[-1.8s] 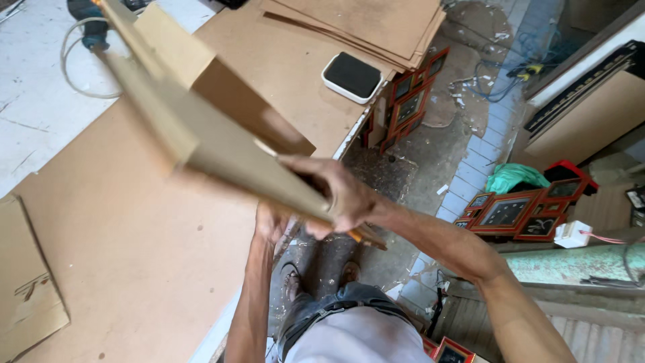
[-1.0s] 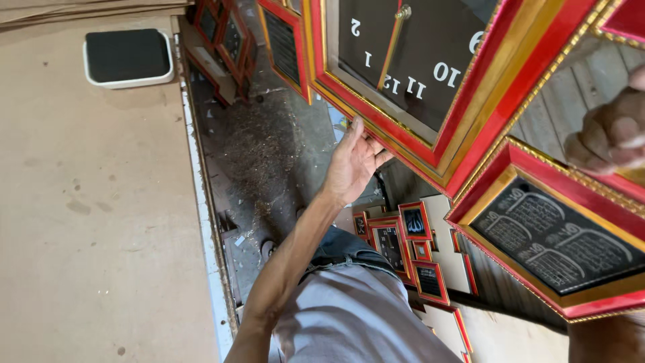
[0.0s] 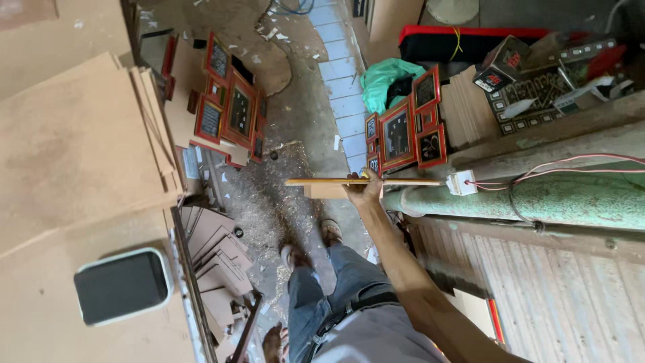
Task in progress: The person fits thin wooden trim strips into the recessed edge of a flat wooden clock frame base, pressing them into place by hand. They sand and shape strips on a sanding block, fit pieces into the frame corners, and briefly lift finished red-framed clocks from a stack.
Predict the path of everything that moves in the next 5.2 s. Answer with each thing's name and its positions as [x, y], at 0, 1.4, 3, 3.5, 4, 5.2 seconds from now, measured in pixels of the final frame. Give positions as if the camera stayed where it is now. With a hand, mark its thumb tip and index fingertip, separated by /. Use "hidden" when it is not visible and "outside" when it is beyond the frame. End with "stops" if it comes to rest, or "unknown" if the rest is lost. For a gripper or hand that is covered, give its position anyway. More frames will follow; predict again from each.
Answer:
red-and-gold framed wall clock: [353, 186] [407, 137] [390, 132] stops
red-framed wall clock with green-sided back box: [236, 107] [236, 107] [236, 107] [223, 100] [268, 93] outside
left hand: [284, 300]/[283, 299] [331, 149]/[324, 153] [257, 236]/[259, 242] unknown
right hand: [367, 159]/[363, 162] [447, 104]/[436, 100] [184, 99]/[198, 109] [175, 88]/[189, 91] [238, 75]/[238, 75] unknown

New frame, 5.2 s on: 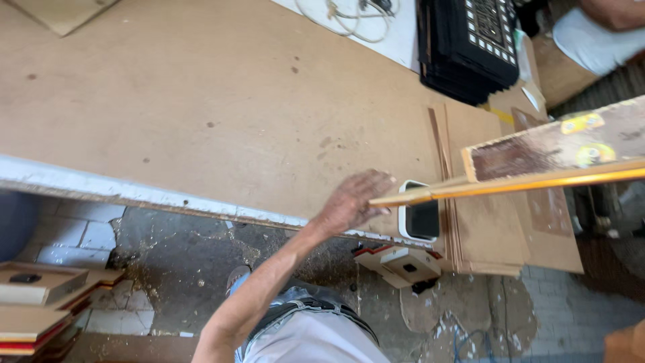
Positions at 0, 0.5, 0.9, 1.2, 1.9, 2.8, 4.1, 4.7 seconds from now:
red-framed wall clock with green-sided back box: [549, 159] [309, 79] [266, 117] [254, 115] [362, 121] stops
strip of brown paper tape: hidden hidden hidden hidden hidden [295, 143] [424, 277] [404, 254]
left hand: [386, 213]/[394, 180] [154, 166]/[153, 121] [138, 192]/[93, 121] [110, 138]/[60, 121] outside [283, 163]/[298, 116] [409, 286]/[450, 260] [408, 263]/[415, 249]
right hand: outside/[608, 142] [455, 41]/[412, 63] [386, 148]/[377, 149] [341, 167]/[348, 172] [325, 202]/[337, 199] [297, 200]/[323, 176] [409, 275]/[423, 267] [408, 271]/[410, 262]

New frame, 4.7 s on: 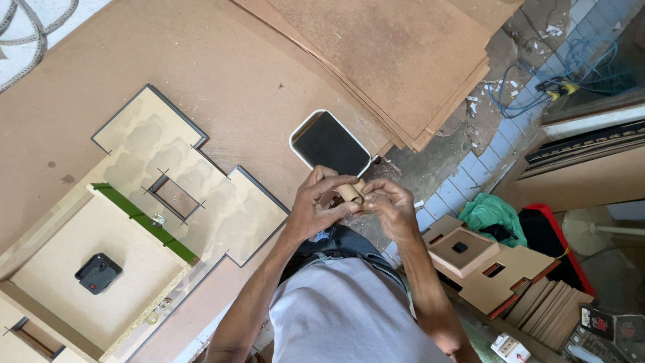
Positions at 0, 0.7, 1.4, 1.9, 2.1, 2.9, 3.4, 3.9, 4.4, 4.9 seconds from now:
strip of brown paper tape: [350, 194] [331, 187] [319, 167] [336, 158] [332, 158] [326, 149] [312, 133] [310, 137] [325, 145] [332, 143]
left hand: [356, 209]/[353, 181] [344, 193]/[337, 179] [309, 161]/[304, 143] [321, 139]/[319, 120] [321, 139]/[319, 119] [320, 136]/[320, 116] [311, 127]/[307, 112] [291, 110]/[282, 92] [350, 185]/[338, 137] [350, 187]/[333, 124]
right hand: [368, 201]/[364, 185] [336, 197]/[340, 186] [335, 180]/[338, 168] [349, 176]/[361, 167] [345, 177]/[361, 169] [321, 214]/[336, 163] [307, 208]/[317, 144] [315, 217]/[327, 158] [344, 195]/[343, 168] [366, 182]/[351, 161]

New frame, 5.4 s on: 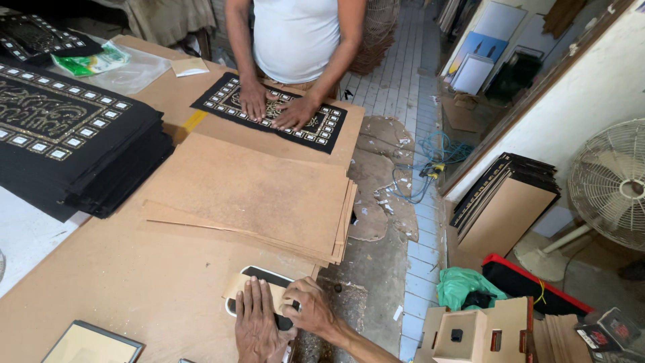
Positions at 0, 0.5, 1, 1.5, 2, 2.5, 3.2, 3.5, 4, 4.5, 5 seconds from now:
strip of brown paper tape: [265, 294] [258, 290] [263, 296] [266, 301] [294, 305] [323, 325] [333, 324] [329, 307] outside outside outside
left hand: [303, 324]/[261, 276] [302, 324]/[287, 281] [304, 330]/[268, 282] [306, 338]/[271, 287] [310, 341]/[278, 289] [306, 339]/[286, 297] [314, 305]/[278, 291] [310, 285]/[281, 273] outside outside outside
right hand: [288, 307]/[287, 301] [292, 306]/[295, 286] [288, 308]/[301, 299] [293, 310]/[300, 306] [335, 326]/[336, 324] [371, 349]/[374, 350] [374, 337]/[375, 338] [359, 310]/[362, 309] outside outside outside

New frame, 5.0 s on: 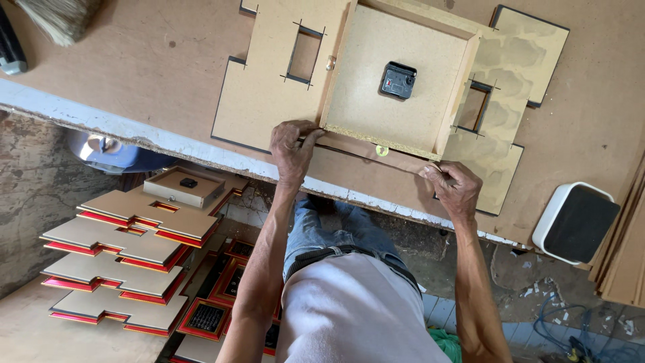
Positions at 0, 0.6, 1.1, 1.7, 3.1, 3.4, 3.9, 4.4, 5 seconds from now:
left hand: [322, 132]/[313, 127] [323, 132]/[315, 128] [321, 132]/[316, 130] [321, 133]/[316, 128] [331, 132]/[334, 123] [337, 135]/[337, 127] [367, 146]/[361, 137] [357, 139]/[359, 130] [366, 146]/[367, 139]
right hand: [428, 169]/[434, 167] [435, 168]/[439, 167] [435, 169]/[440, 172] [432, 166]/[470, 152] [421, 159]/[424, 150] [416, 160]/[421, 150] [386, 150]/[394, 145] [394, 149]/[397, 140] [405, 153]/[410, 149]

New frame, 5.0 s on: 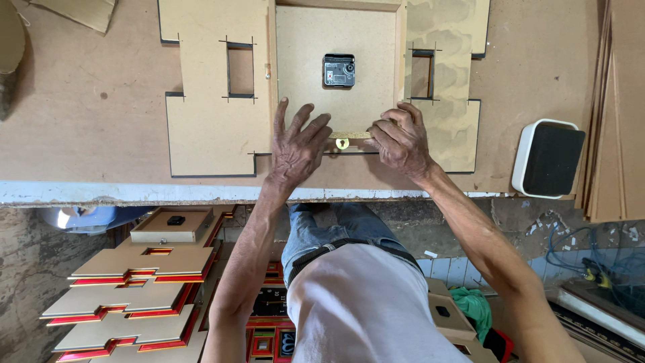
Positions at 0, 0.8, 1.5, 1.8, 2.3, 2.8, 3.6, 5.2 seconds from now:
left hand: [329, 139]/[328, 132] [298, 138]/[292, 130] [327, 136]/[318, 127] [331, 139]/[329, 129] [315, 155]/[319, 141] [299, 168]/[285, 139] [321, 135]/[318, 121] [346, 132]/[346, 120]
right hand: [367, 135]/[371, 130] [366, 138]/[372, 129] [359, 141]/[370, 128] [348, 140]/[353, 129] [354, 164]/[353, 151] [385, 173]/[385, 147] [379, 132]/[381, 122] [342, 148]/[349, 142]

